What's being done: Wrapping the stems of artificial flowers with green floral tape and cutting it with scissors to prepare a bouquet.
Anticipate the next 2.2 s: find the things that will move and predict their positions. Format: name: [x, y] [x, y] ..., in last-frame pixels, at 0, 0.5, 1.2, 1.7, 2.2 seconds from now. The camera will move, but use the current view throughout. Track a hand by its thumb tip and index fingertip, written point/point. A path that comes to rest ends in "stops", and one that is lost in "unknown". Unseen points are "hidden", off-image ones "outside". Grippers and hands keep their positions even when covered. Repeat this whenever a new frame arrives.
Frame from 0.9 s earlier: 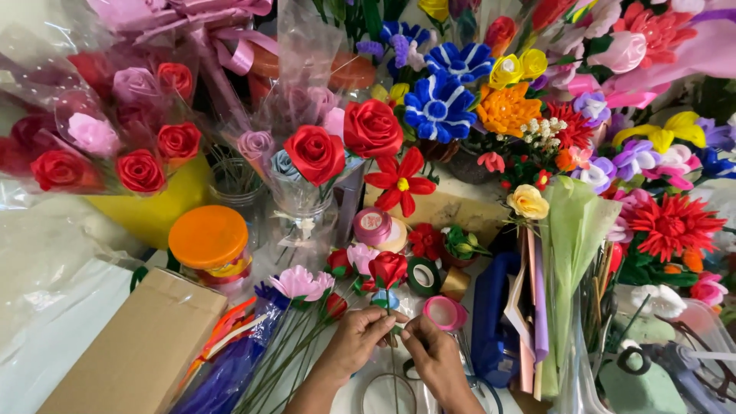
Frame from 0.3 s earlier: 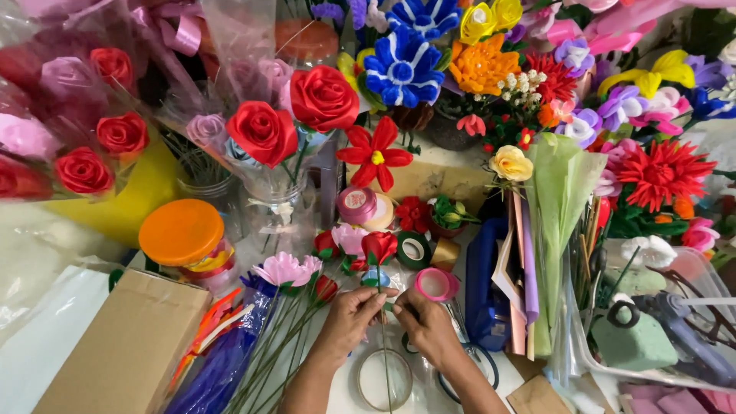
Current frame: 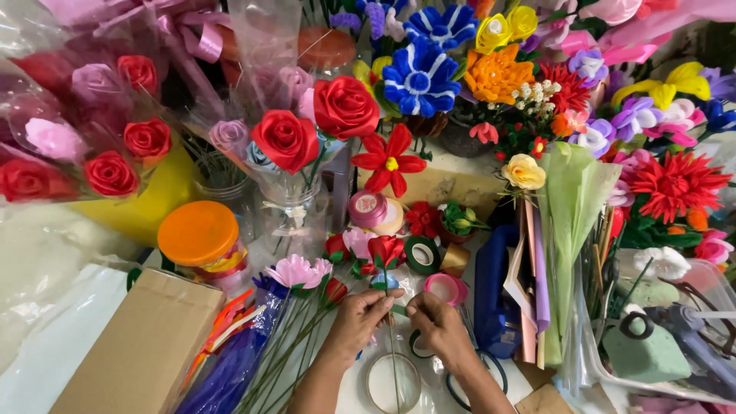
red artificial rose on a green stem: [385, 259] [398, 259] [385, 276] [390, 257] [384, 261]
thin roll of green floral tape: [423, 344] [404, 336] stops
left hand: [393, 300]/[404, 293] [404, 304]/[412, 295] [395, 322]/[400, 310] [401, 303]/[404, 292] [395, 304]/[398, 294]
right hand: [410, 309]/[412, 318] [432, 308]/[432, 311] [442, 375]/[436, 365] [451, 353]/[443, 346] [458, 243]/[447, 246]

